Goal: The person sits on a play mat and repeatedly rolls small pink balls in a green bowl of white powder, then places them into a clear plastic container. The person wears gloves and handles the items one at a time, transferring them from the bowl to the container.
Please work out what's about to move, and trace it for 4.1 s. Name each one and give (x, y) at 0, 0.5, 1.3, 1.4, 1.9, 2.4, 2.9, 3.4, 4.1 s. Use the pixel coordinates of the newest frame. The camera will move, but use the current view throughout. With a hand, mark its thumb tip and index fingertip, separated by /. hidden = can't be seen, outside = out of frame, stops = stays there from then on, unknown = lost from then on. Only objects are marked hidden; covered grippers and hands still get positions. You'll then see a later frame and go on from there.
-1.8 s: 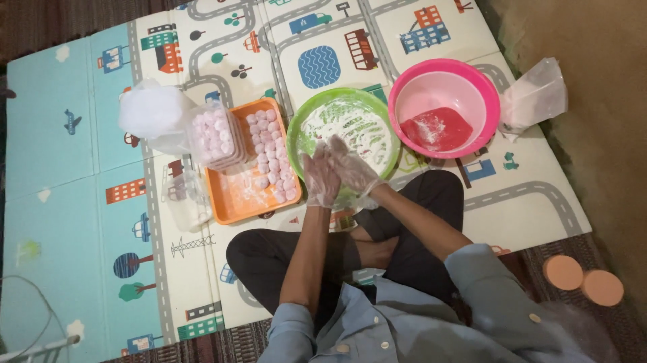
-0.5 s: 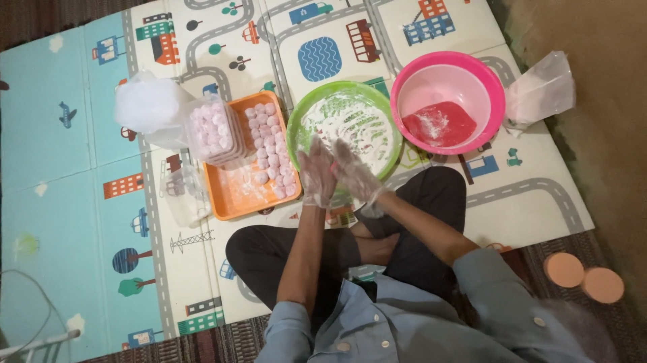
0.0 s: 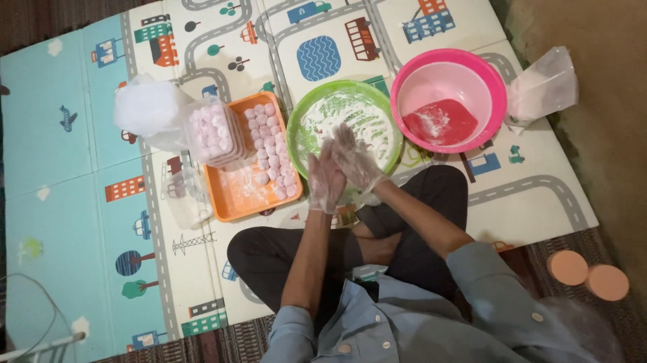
left hand: (312, 165)/(326, 149) (338, 171)/(327, 168) (317, 157)/(341, 144) (316, 155)/(340, 144) (310, 153)/(327, 143) (309, 153)/(314, 155) (319, 162)/(320, 161) (332, 163)/(335, 160) (334, 164)/(336, 162)
right hand: (328, 154)/(326, 131) (321, 160)/(319, 132) (337, 147)/(345, 117) (344, 143)/(355, 116) (340, 172)/(334, 156) (340, 178)/(340, 176) (342, 172)/(342, 168) (351, 163)/(355, 163) (344, 169)/(347, 163)

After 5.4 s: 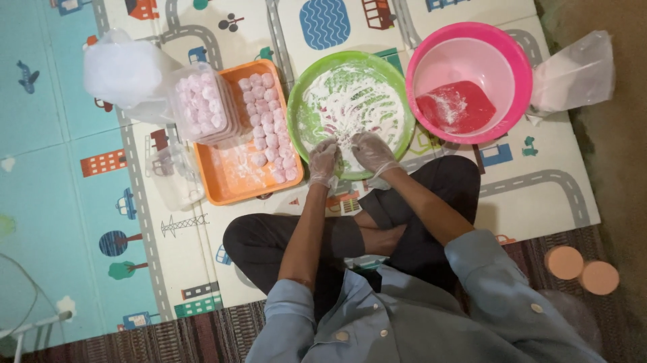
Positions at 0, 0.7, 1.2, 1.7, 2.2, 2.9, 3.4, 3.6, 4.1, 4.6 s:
left hand: (338, 143)/(337, 140) (336, 143)/(336, 139) (338, 144)/(339, 139) (340, 146)/(340, 141) (332, 146)/(334, 145) (327, 137)/(334, 135) (266, 149)/(266, 146) (268, 157)/(248, 153) (279, 158)/(267, 158) (171, 188)/(170, 189)
right hand: (353, 150)/(354, 147) (357, 153)/(357, 149) (361, 152)/(363, 152) (363, 158)/(365, 154) (352, 151)/(352, 144) (337, 149)/(334, 133) (331, 153)/(326, 139) (333, 154)/(328, 144) (332, 151)/(327, 142) (319, 149)/(318, 147)

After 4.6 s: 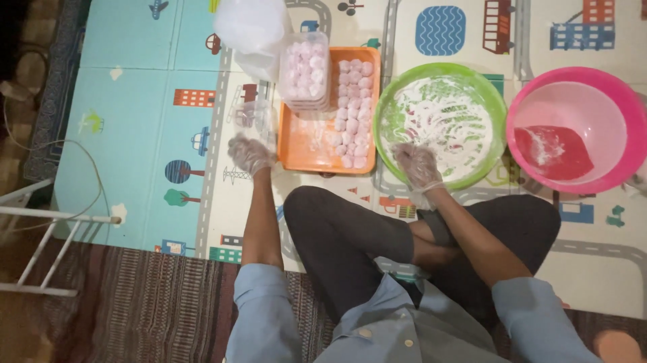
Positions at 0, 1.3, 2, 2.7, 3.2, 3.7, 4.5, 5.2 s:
clear plastic container: (253, 126) (252, 134) (246, 130) (359, 120) (355, 130) (345, 132) (337, 132) (352, 144)
left hand: (250, 142)/(247, 143) (223, 151)/(228, 155) (222, 146)/(228, 150) (337, 118)/(335, 122) (346, 104)/(343, 92) (326, 97)/(334, 94) (315, 104)/(322, 107) (337, 115)/(342, 113)
right hand: (395, 152)/(394, 151) (395, 155)/(393, 151) (395, 154)/(393, 149) (388, 117)/(393, 100) (402, 115)/(392, 110) (376, 125)/(364, 129) (364, 144)/(368, 140) (359, 123)/(358, 113)

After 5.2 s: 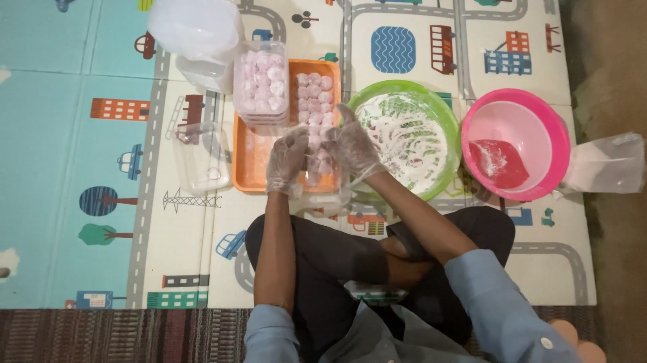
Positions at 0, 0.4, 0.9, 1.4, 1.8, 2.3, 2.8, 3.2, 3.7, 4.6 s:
clear plastic container: (318, 166) (317, 159) (308, 163) (300, 160) (301, 159) (311, 158) (317, 160) (308, 153) stops
left hand: (305, 138)/(308, 134) (305, 131)/(304, 132) (284, 147)/(304, 151) (288, 152)/(273, 138) (287, 147)/(274, 129) (297, 145)/(284, 128) (310, 145)/(298, 125) (288, 142)/(275, 125) (290, 141)/(280, 126) (296, 138)/(286, 123)
right hand: (326, 145)/(324, 135) (322, 146)/(322, 130) (322, 132)/(325, 120) (331, 166)/(334, 167) (321, 166)/(317, 172) (330, 141)/(329, 135) (328, 155)/(338, 155) (340, 132)/(349, 139) (328, 137)/(324, 145) (334, 139)/(334, 134)

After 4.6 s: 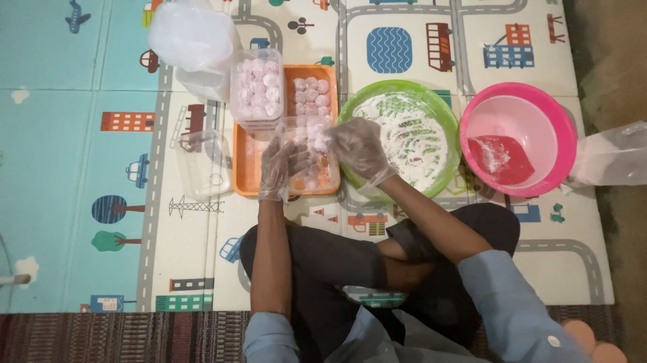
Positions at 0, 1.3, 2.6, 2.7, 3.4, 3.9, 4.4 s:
left hand: (291, 142)/(281, 128) (286, 141)/(276, 127) (291, 137)/(281, 125) (291, 137)/(281, 125) (281, 135)/(276, 125) (288, 132)/(284, 125) (282, 132)/(283, 127)
right hand: (327, 141)/(327, 136) (329, 152)/(332, 152) (326, 167)/(331, 164) (327, 154)/(330, 150) (334, 143)/(339, 145) (319, 140)/(323, 138) (321, 126)/(325, 131)

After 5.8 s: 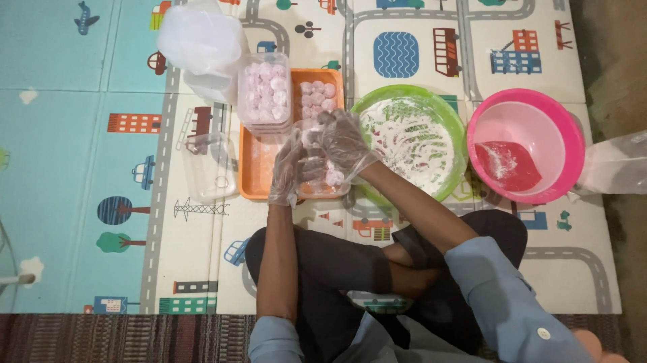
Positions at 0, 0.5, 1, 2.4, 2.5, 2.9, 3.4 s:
right hand: (303, 142)/(319, 123) (343, 127)/(344, 126) (328, 123)/(336, 130) (303, 143)/(309, 141) (306, 144)/(311, 144) (326, 114)/(329, 109) (356, 92)/(351, 101)

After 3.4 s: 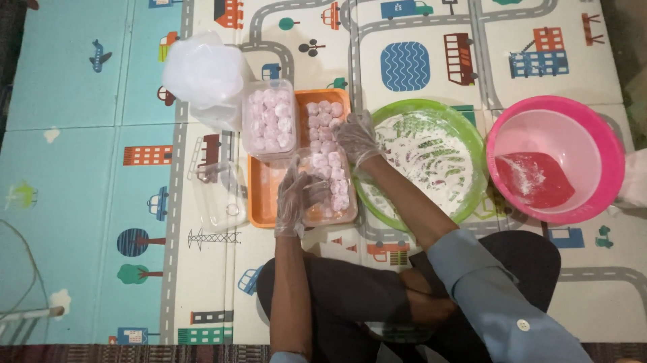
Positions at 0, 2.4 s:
right hand: (361, 113)/(356, 124) (353, 105)/(340, 110)

